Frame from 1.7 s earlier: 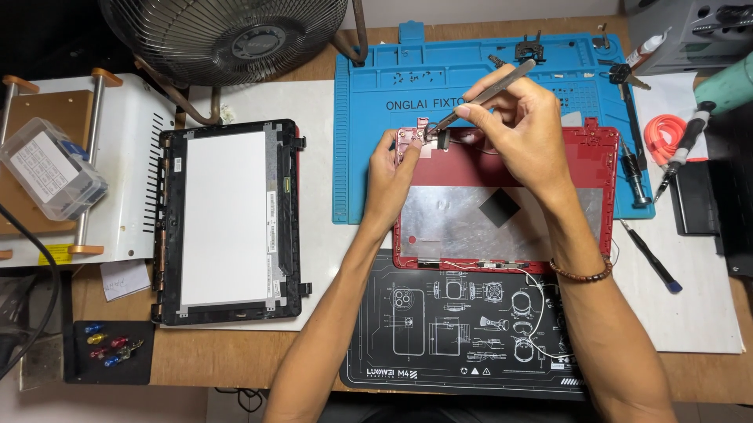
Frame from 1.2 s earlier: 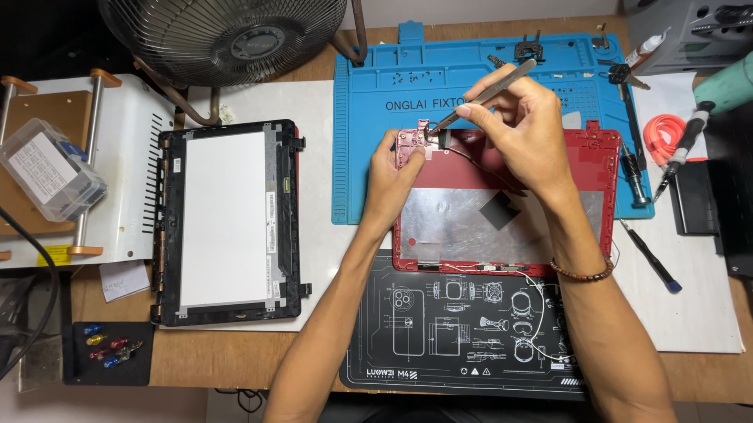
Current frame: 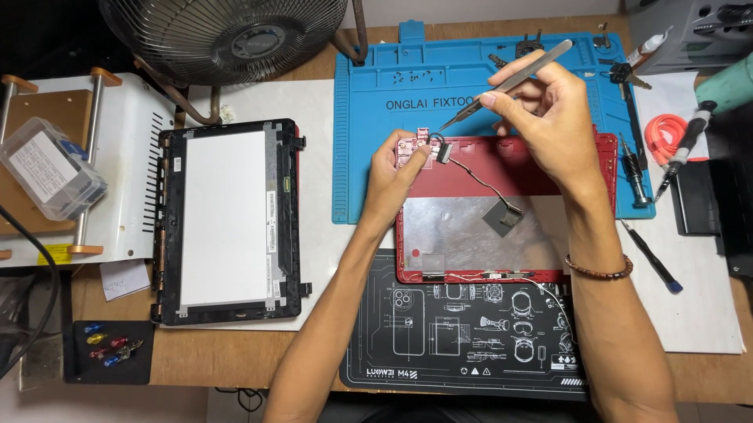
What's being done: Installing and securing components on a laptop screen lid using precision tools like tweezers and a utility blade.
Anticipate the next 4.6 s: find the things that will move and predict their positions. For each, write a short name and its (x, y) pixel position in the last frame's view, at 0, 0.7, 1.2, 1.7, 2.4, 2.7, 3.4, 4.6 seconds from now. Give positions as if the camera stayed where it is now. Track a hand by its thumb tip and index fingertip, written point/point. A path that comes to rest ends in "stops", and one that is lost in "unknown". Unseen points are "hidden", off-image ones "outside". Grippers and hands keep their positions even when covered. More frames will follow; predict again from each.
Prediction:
metal tweezers: (506, 86) (503, 88) (501, 89) (492, 93) (505, 88) (495, 95) (515, 86) (492, 100)
right hand: (481, 96)/(493, 83) (479, 99)/(490, 90) (477, 98)/(489, 88) (469, 103)/(479, 92) (480, 99)/(491, 88) (472, 107)/(483, 99) (490, 101)/(501, 89) (471, 112)/(479, 105)

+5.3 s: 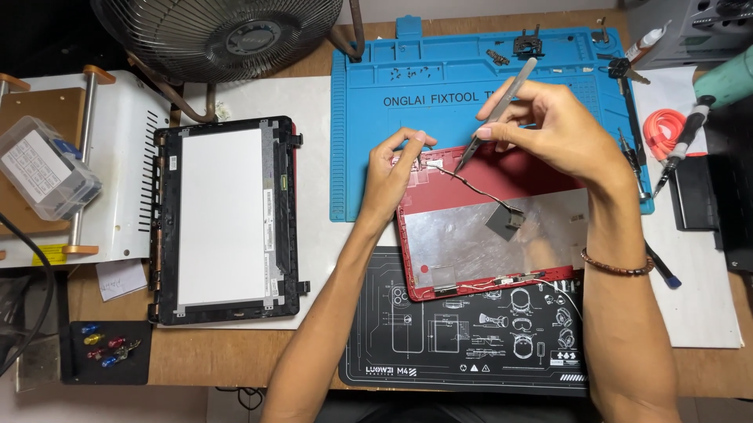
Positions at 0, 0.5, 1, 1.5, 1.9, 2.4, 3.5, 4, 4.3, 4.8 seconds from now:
red laptop screen lid with attached cables: (506, 215) (507, 213) (506, 213) (506, 218) (508, 221) (510, 225) (509, 230) (488, 224) stops
metal tweezers: (497, 114) (508, 97) (504, 90) (500, 100) (497, 105) (492, 112) (503, 112) (476, 117) (469, 123) (470, 124)
left hand: (422, 133)/(435, 150) (421, 151)/(438, 146) (427, 155)/(436, 147) (427, 155)/(441, 148) (431, 164)/(449, 158) (442, 168)/(455, 167) (446, 176)/(449, 184) (422, 174)/(423, 178) (424, 166)/(418, 181) (440, 176)/(425, 174)
right hand: (480, 135)/(481, 120) (485, 114)/(494, 102) (484, 98)/(492, 90) (477, 118)/(488, 109) (474, 121)/(482, 113) (471, 133)/(476, 123) (486, 130)/(491, 122) (460, 137)/(463, 130) (454, 142)/(457, 134) (454, 142)/(457, 135)

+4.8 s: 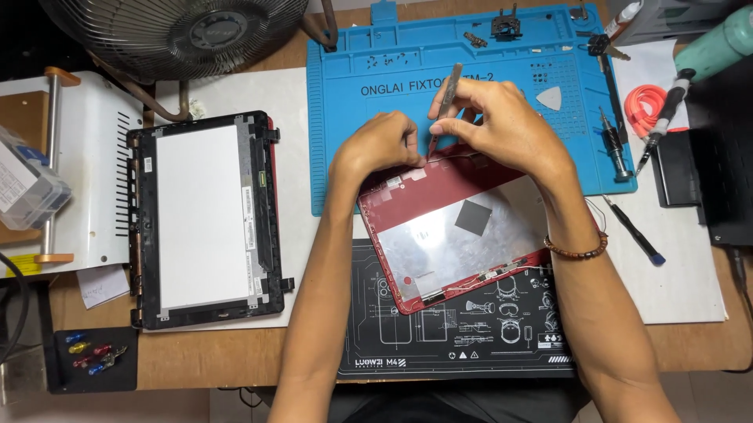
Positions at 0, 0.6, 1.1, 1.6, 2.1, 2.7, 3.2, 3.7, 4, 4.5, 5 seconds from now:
red laptop screen lid with attached cables: (471, 214) (474, 214) (474, 214) (473, 212) (474, 213) (472, 212) (469, 217) (469, 198) (480, 160) (500, 94) (489, 81)
metal tweezers: (445, 109) (489, 98) (490, 91) (477, 94) (483, 97) (489, 93) (492, 94) (593, 16) (637, 2) outside outside
left hand: (421, 165)/(405, 163) (428, 160)/(417, 156) (432, 159)/(418, 158) (435, 158)/(425, 153) (451, 146)/(437, 152) (463, 154)/(443, 149) (446, 152)/(441, 152) (452, 134)/(450, 145) (422, 109)/(431, 113) (421, 83)/(425, 75) (433, 151)/(412, 127)
right hand: (430, 128)/(432, 121) (473, 120)/(475, 106) (471, 112)/(475, 102) (460, 108)/(465, 104) (468, 118)/(473, 112) (474, 113)/(477, 108) (479, 113)/(479, 106) (552, 32)/(569, 19) outside outside outside

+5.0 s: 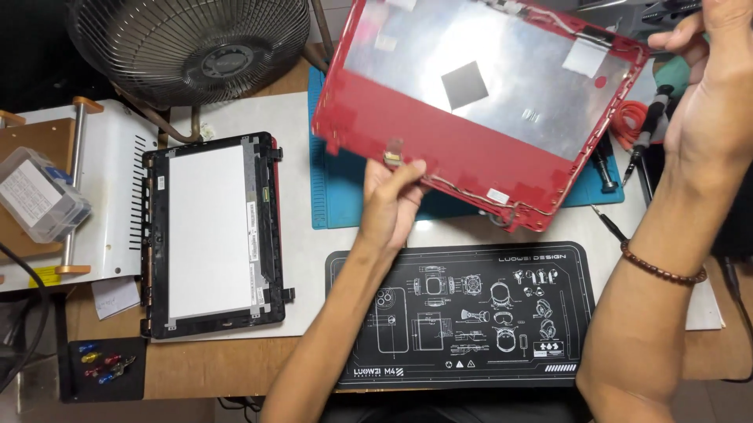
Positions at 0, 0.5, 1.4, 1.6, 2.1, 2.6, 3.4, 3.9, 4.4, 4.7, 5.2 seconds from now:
red laptop screen lid with attached cables: (473, 100) (450, 173) (452, 122) (460, 120) (479, 106) (464, 155) (463, 124) (454, 60) (474, 60) (475, 98) (453, 108)
metal tweezers: (610, 14) (598, 22) (457, 119) (473, 106) (498, 89) (469, 163) (479, 149) (579, 51) (571, 56) (565, 65) (534, 83)
left hand: (423, 165)/(404, 144) (456, 223)/(451, 232) (384, 193)/(372, 173) (352, 164)/(328, 147) (335, 133)/(344, 121) (350, 154)/(329, 190) (355, 135)/(349, 115) (397, 155)/(383, 134) (413, 156)/(387, 108) (369, 127)/(400, 116) (389, 144)/(387, 123)
right hand: outside/(701, 0) outside (470, 152)/(464, 139) (480, 142)/(501, 134) (507, 135)/(508, 127) (491, 200)/(489, 188) (496, 191)/(493, 173) (545, 66)/(567, 63) (534, 83)/(538, 58) (539, 101)/(530, 77) (507, 108)/(520, 103)

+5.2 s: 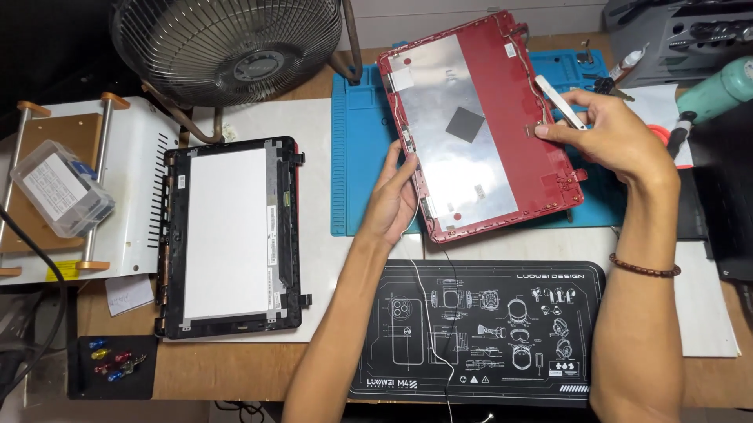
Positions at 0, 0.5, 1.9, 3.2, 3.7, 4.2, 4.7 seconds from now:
red laptop screen lid with attached cables: (481, 126) (464, 135) (469, 128) (475, 130) (465, 141) stops
metal tweezers: (564, 106) (623, 43) (478, 170) (473, 181) stops
left hand: (416, 157)/(413, 136) (405, 156)/(405, 135) (403, 157)/(404, 142) (406, 160)/(408, 138) (407, 158)/(409, 141) (406, 160)/(409, 147) (399, 164)/(406, 148)
right hand: (535, 129)/(549, 124) (619, 67)/(603, 64) (455, 171)/(471, 161) (460, 179)/(472, 172) (457, 179)/(469, 173) (446, 185)/(457, 178) (447, 184)/(457, 176)

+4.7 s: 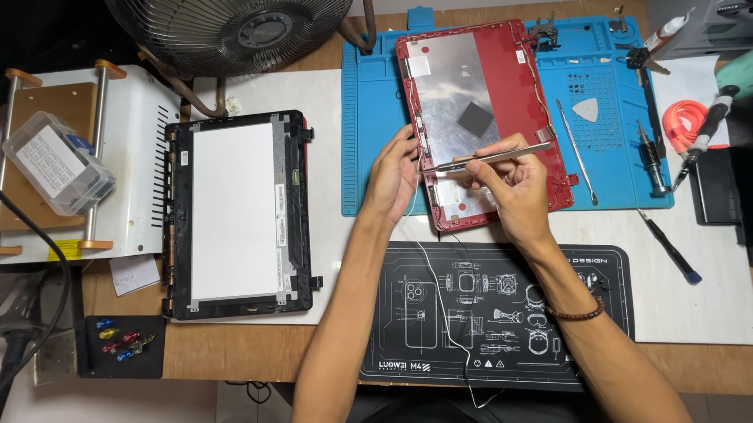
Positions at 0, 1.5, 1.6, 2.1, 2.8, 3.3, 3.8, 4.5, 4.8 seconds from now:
red laptop screen lid with attached cables: (484, 122) (486, 122) (486, 121) (488, 123) (483, 117) (476, 108) stops
metal tweezers: (488, 159) (498, 152) (498, 151) (504, 149) (518, 147) (515, 147) (510, 149) stops
left hand: (413, 141)/(420, 123) (431, 169)/(424, 120) (432, 171)/(423, 118) (431, 173)/(422, 121) (428, 164)/(421, 118) (426, 153)/(417, 111) (427, 151)/(419, 112) (422, 150)/(417, 113) (429, 159)/(420, 116)
right hand: (467, 162)/(477, 153) (478, 154)/(488, 146) (478, 153)/(488, 145) (486, 148)/(495, 142) (500, 143)/(510, 137) (498, 143)/(510, 138) (492, 146)/(504, 139) (491, 149)/(503, 143) (487, 150)/(499, 144)

